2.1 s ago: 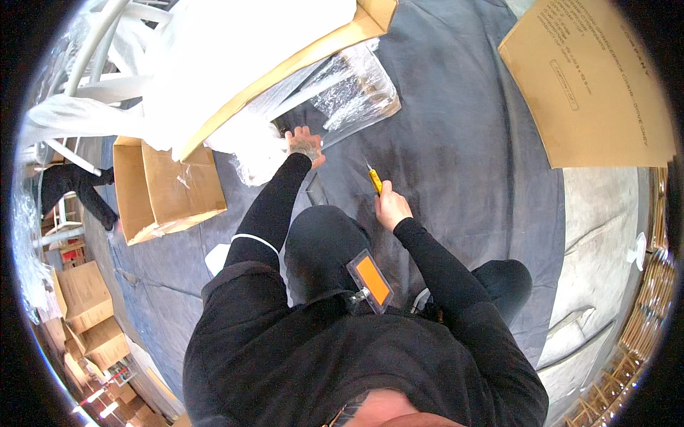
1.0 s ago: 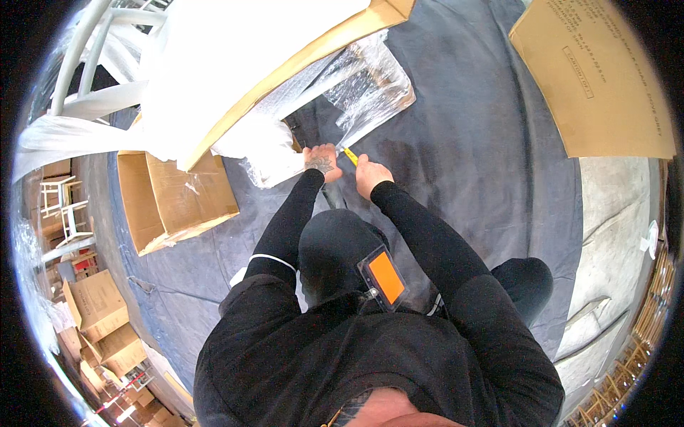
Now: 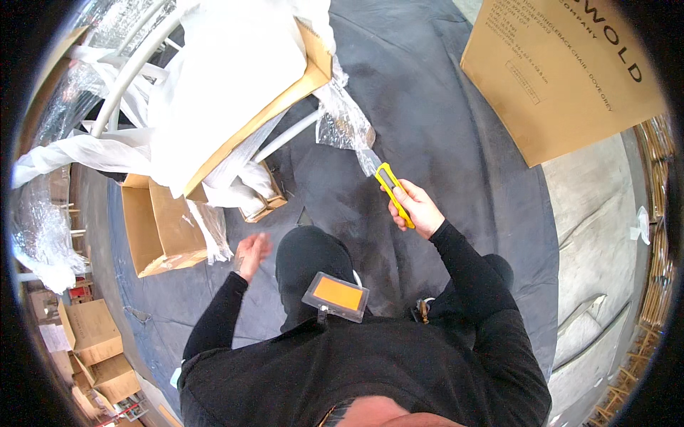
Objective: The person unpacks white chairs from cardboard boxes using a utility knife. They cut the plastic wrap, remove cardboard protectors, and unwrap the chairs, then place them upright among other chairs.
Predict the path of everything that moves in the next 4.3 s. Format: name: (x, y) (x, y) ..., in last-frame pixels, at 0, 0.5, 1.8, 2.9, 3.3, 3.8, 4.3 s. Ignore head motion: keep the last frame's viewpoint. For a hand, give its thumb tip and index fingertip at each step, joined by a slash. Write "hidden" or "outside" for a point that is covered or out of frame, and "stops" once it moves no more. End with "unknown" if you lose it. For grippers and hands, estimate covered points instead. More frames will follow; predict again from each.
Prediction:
yellow utility knife: (394, 194) (403, 208) hidden hidden hidden hidden hidden
left hand: (265, 237)/(268, 240) (317, 304)/(316, 279) unknown
right hand: (395, 189)/(385, 190) (412, 215)/(396, 191) unknown

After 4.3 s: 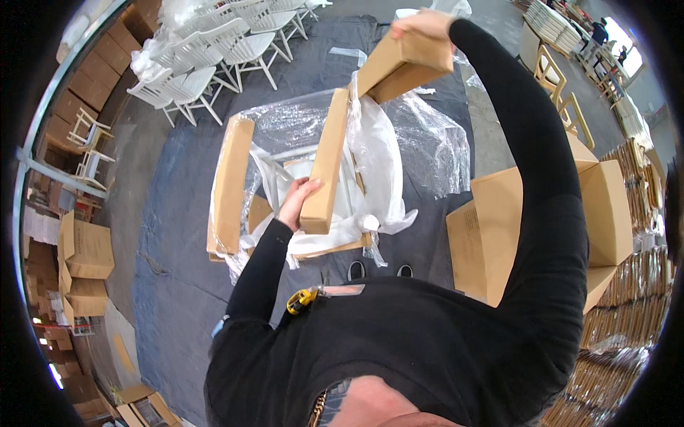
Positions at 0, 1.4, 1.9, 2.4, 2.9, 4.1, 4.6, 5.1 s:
narrow cardboard protector: (326, 160) (403, 64) (402, 133) (379, 134) (399, 132) (368, 138) (361, 124) (599, 175)
wide cardboard protector: (401, 64) (441, 84) (411, 132) (407, 143) (417, 139) (404, 134) (399, 133) (390, 117)
clear plastic wrap sheet: (427, 139) (427, 139) (427, 139) (396, 90) (429, 85) (428, 77) (321, 100) (321, 100)
left hand: (314, 180)/(315, 179) (339, 68)/(359, 86) (359, 181)/(370, 170) (397, 110)/(388, 102) (455, 123)/(459, 121) (399, 75)/(383, 32) (342, 112)/(350, 112) (591, 145)/(584, 154)
right hand: (393, 32)/(403, 40) (450, 68)/(454, 69) (419, 207)/(427, 170) (419, 216)/(423, 179) (423, 212)/(429, 182) (411, 213)/(419, 181) (412, 212)/(421, 179) (401, 203)/(411, 178)

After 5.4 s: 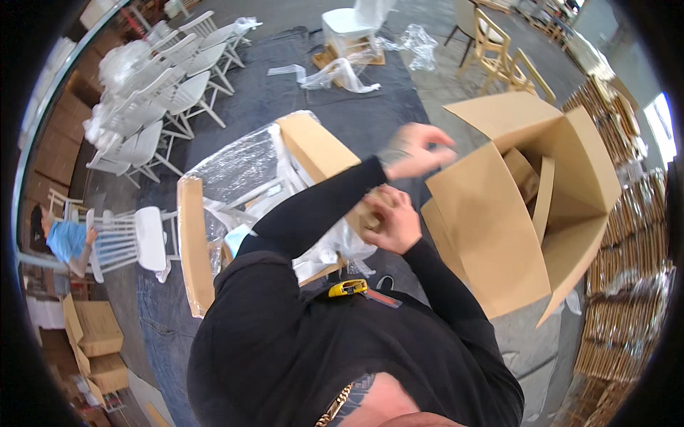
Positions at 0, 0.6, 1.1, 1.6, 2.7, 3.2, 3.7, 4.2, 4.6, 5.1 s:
wide cardboard protector: (326, 158) (320, 151) (437, 64) (546, 215) hidden hidden hidden hidden hidden hidden
narrow cardboard protector: (195, 246) (195, 246) (195, 246) (195, 246) (148, 290) (145, 330) (152, 347) (163, 399) (122, 311) (484, 198)
clear plastic wrap sheet: (237, 162) (227, 166) (256, 158) (175, 177) (188, 258) (155, 278) (168, 210) (194, 228) (217, 255) (217, 255)
left hand: (452, 157)/(450, 147) (268, 128)/(270, 127) (237, 131)/(236, 132) (111, 182)/(114, 182) (164, 310)/(157, 304) (162, 330)/(154, 323) (169, 380)/(157, 361) (186, 408)/(172, 403) (142, 320)/(139, 309) (213, 272)/(202, 259)
right hand: (369, 231)/(368, 200) (386, 196)/(374, 162) (504, 135)/(492, 126) (554, 255)/(544, 239) (241, 308)/(216, 288) (209, 304)/(198, 310) (186, 210)/(188, 212) (159, 259)/(159, 242) (178, 349)/(155, 301) (465, 281)/(456, 262)

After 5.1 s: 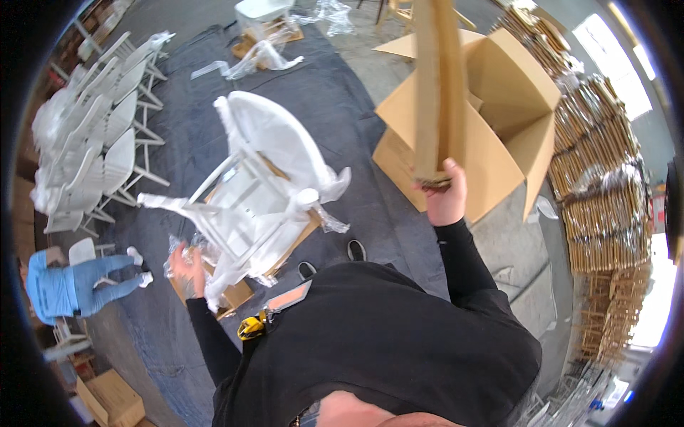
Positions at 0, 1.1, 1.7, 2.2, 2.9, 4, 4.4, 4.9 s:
white foam wrap strip: (222, 280) (182, 352) (241, 294) (232, 290) stops
white foam wrap sleeve: (294, 213) (287, 228) (294, 216) (302, 218) (302, 258) (277, 234) stops
long white foam wrap: (227, 128) (227, 128) (227, 128) (227, 128) (227, 128) (203, 86) (154, 152) (148, 199)
left hand: (195, 251)/(181, 242) (148, 419)/(147, 417) (225, 306)/(195, 305) (210, 277)/(205, 287) (220, 284)/(211, 293) (235, 297)/(230, 299) (238, 291)/(236, 294) (235, 288)/(232, 288)
right hand: (448, 162)/(433, 152) (309, 200)/(313, 190) (318, 205)/(322, 191) (344, 197)/(342, 196) (334, 248)/(328, 245) outside (174, 134)/(173, 120) (156, 205)/(157, 198)

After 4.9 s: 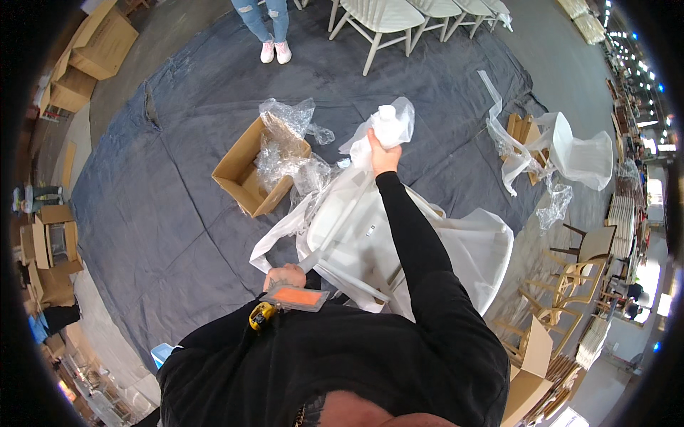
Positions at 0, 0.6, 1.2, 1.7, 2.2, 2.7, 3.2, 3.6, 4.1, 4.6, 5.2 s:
white spindle-back chair: (363, 235) (369, 229) (374, 235) (377, 234) (375, 234) (383, 280) outside outside outside (141, 422) (130, 415)
long white foam wrap: (383, 128) (445, 61) (397, 102) (397, 102) (397, 102) hidden hidden hidden hidden hidden hidden
left hand: (293, 273)/(291, 267) (293, 269)/(288, 273) (300, 272)/(296, 264) (336, 232)/(337, 227) (320, 235)/(321, 227) (273, 288)/(306, 232) unknown
right hand: (370, 130)/(377, 124) (446, 33)/(440, 30) (442, 163)/(440, 160) (404, 261)/(408, 258) (413, 258)/(413, 252) (488, 274)/(481, 249) unknown

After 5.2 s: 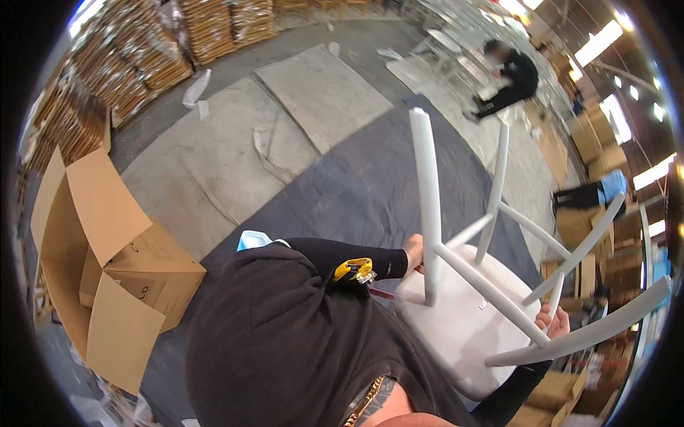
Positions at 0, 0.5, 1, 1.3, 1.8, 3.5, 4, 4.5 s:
white spindle-back chair: (476, 315) (452, 242) (464, 129) (446, 77) (438, 30) (435, 10) (436, 21) (440, 26)
left hand: (437, 242)/(436, 252) (450, 254)/(457, 235) (476, 126)/(473, 126) (452, 47)/(449, 47) outside (402, 19)/(404, 20) (415, 39)/(416, 43) (429, 42)/(430, 51)
right hand: (559, 309)/(548, 301) (513, 214)/(502, 212) (465, 116)/(462, 118) (440, 53)/(436, 55) (463, 105)/(463, 112) (482, 16)/(482, 18) (469, 13)/(469, 14) (471, 22)/(471, 21)

